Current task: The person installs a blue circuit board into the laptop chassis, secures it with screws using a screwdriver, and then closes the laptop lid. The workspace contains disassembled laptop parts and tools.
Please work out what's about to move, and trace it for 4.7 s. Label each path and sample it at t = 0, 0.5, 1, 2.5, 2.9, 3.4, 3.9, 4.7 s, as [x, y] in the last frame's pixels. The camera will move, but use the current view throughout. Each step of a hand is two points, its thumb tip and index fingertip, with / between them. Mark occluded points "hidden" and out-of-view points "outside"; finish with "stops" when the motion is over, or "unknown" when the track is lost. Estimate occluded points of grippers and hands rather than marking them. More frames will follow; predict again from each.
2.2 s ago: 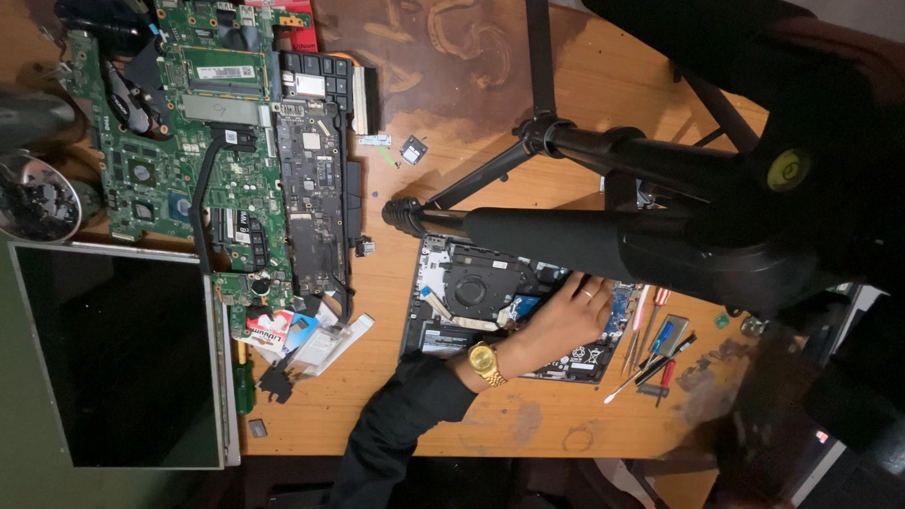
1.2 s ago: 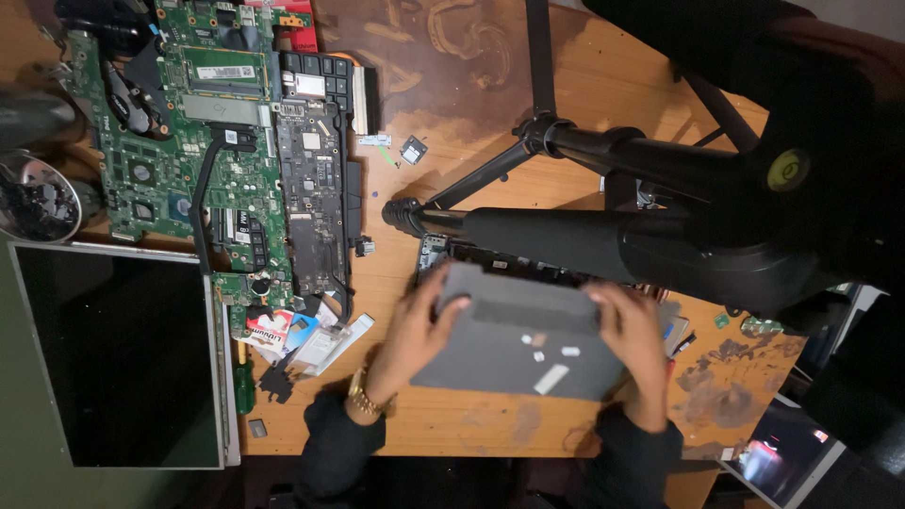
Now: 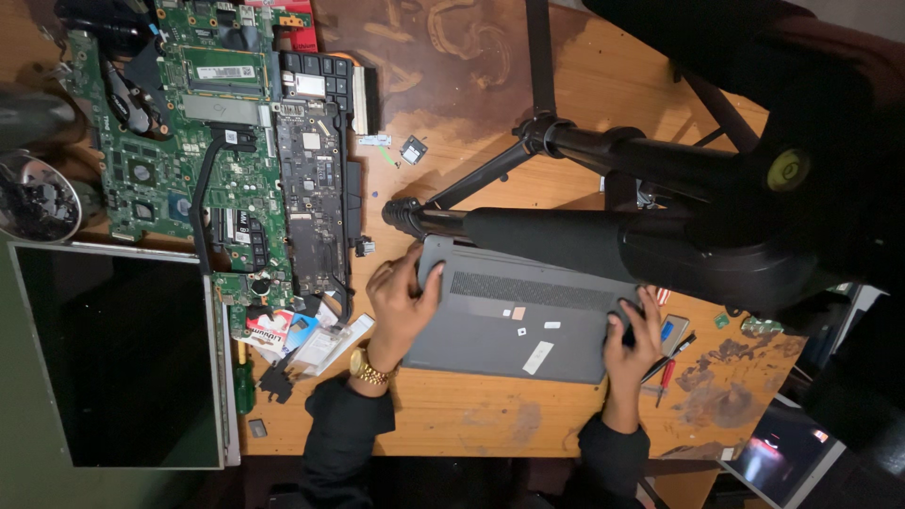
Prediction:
red and white screwdriver with dotted grip: [662, 297] [662, 297] [662, 297] [662, 297] [662, 297] [662, 297] [667, 302] [742, 369]
left hand: [439, 265]/[420, 244] [442, 265]/[420, 247] [520, 351]/[514, 292] [510, 385]/[541, 324] [510, 384]/[538, 325] [597, 321]/[602, 279] [608, 318]/[601, 276] [624, 306]/[661, 295]
right hand: [615, 313]/[622, 302] [619, 317]/[617, 310] [603, 333]/[607, 320] [544, 388]/[549, 362] [547, 384]/[555, 375] [673, 330]/[680, 332] [669, 307]/[680, 303] [714, 356]/[744, 350]

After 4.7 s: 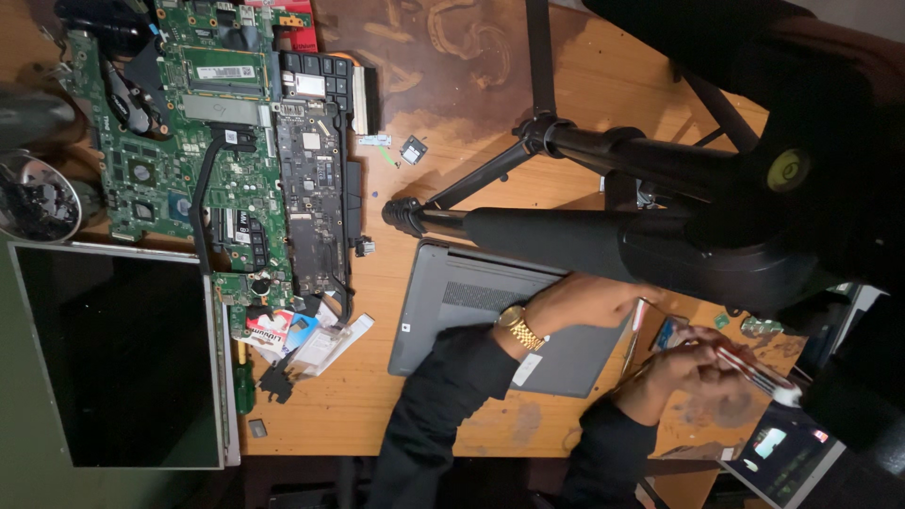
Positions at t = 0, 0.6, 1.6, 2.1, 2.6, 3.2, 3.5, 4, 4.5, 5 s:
red and white screwdriver with dotted grip: [742, 368] [728, 358] [711, 366] [714, 361] [721, 371] stops
left hand: [624, 305]/[661, 295] [627, 301]/[645, 299] [638, 307]/[654, 306] [636, 303]/[649, 301] [637, 315]/[648, 302] [645, 312]/[655, 307] stops
right hand: [714, 356]/[744, 349] [687, 333]/[727, 333] [658, 324]/[664, 319] [666, 327]/[674, 324] [666, 330]/[675, 325] [666, 328]/[675, 321] [671, 332]/[675, 328] [669, 330]/[678, 331] [679, 346]/[718, 338] [694, 359]/[715, 344]

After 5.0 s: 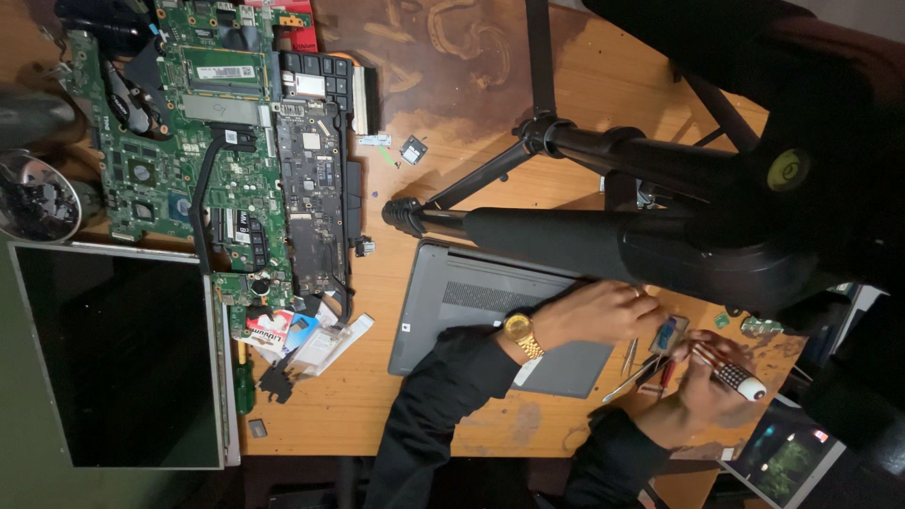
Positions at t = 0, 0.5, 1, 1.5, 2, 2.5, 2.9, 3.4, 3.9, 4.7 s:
red and white screwdriver with dotted grip: [724, 370] [723, 372] [727, 373] [727, 375] [743, 412] [692, 433] stops
left hand: [651, 313]/[666, 307] [651, 313]/[665, 303] [655, 313]/[664, 303] [653, 314]/[664, 310] [661, 363]/[674, 362] [621, 377]/[629, 376] [619, 378]/[632, 379] [621, 372]/[632, 373] [605, 380]/[627, 329] [609, 372]/[628, 374]
right hand: [695, 360]/[716, 344] [701, 366]/[734, 353] [696, 353]/[726, 341] [683, 349]/[712, 341] [708, 395]/[723, 380] [707, 438]/[687, 410] [694, 430]/[686, 410] [685, 422]/[682, 402] [676, 432]/[676, 408] [669, 412]/[678, 408]

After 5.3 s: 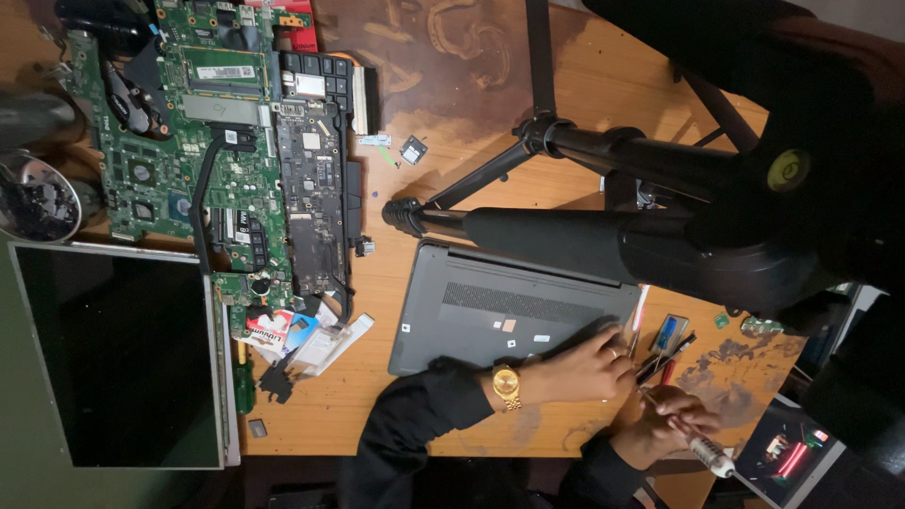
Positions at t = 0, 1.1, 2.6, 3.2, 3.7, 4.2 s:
red and white screwdriver with dotted grip: [696, 443] [686, 441] [673, 455] [678, 453] [692, 459] [667, 462]
left hand: [615, 375]/[624, 370] [619, 380]/[629, 378] [616, 390]/[626, 385] [621, 385]/[626, 383] [620, 395]/[621, 393] [610, 426]/[610, 423]
right hand: [665, 423]/[682, 415] [657, 423]/[666, 412] [643, 434]/[658, 426] [643, 429]/[664, 422] [654, 438]/[667, 426] [643, 451]/[645, 442]

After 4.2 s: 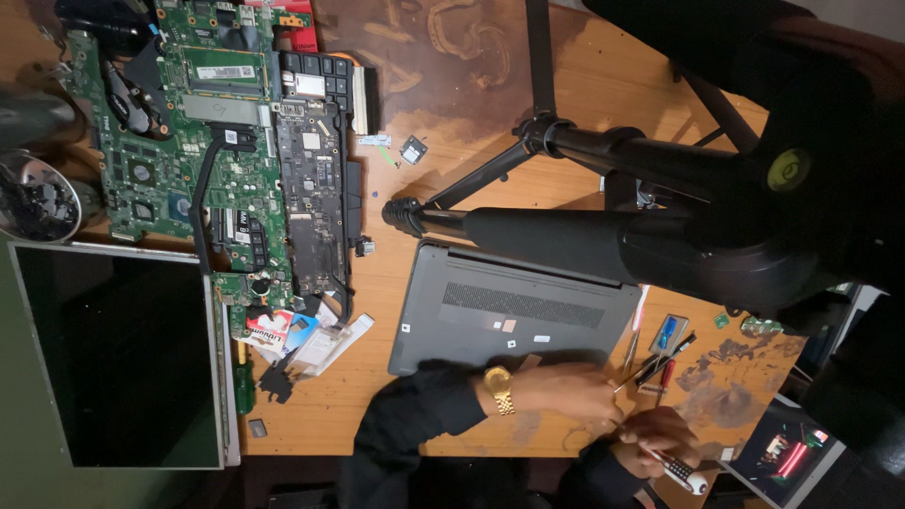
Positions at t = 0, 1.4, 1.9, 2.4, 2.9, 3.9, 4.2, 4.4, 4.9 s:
red and white screwdriver with dotted grip: [667, 462] [662, 482] [658, 480] [650, 490] [644, 481] [644, 482] [647, 482] [657, 483] [647, 483]
left hand: [611, 426]/[610, 423] [589, 425]/[603, 418] [598, 423]/[592, 417] [587, 426]/[595, 422] stops
right hand: [644, 451]/[645, 442] [642, 474]/[639, 457] [637, 472]/[636, 456] [624, 480]/[633, 464] [625, 470]/[628, 456] [623, 470]/[632, 454] [633, 469]/[632, 453] [629, 475]/[630, 458] [635, 467]/[634, 456]

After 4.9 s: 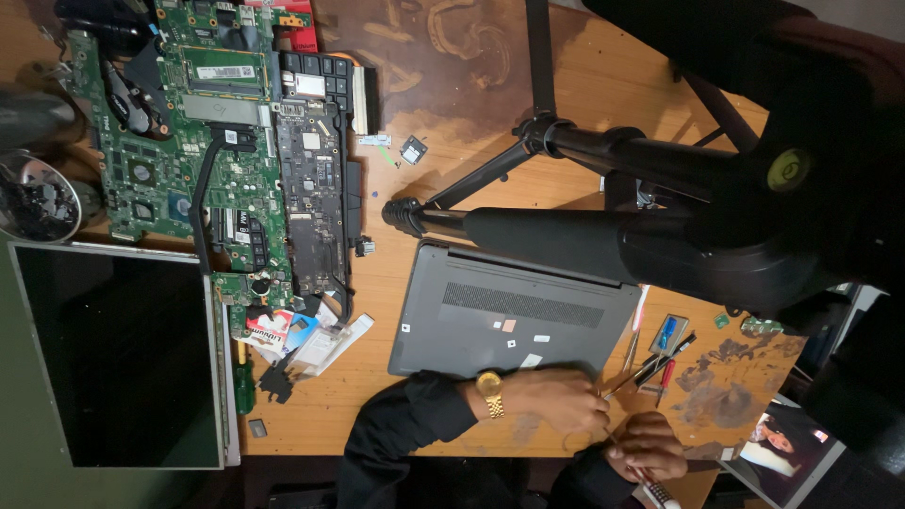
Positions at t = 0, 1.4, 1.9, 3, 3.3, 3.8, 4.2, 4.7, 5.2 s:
red and white screwdriver with dotted grip: [646, 484] [604, 473] [587, 478] [581, 479] [578, 478] [586, 475] [586, 472] [591, 476] [543, 483]
left hand: [589, 420]/[589, 419] [524, 415]/[537, 406] [523, 420]/[528, 411] [526, 416]/[527, 412] [527, 405]/[523, 403] [534, 405]/[526, 402] [532, 407]/[528, 404] [529, 406]/[531, 403] [470, 404]/[484, 395]
right hand: [635, 468]/[633, 456] [580, 466]/[591, 452] [561, 469]/[575, 454] [566, 464]/[566, 454] [563, 477]/[572, 457] [572, 477]/[572, 455] [567, 463]/[576, 443] [577, 462]/[577, 450] [518, 474]/[522, 460]

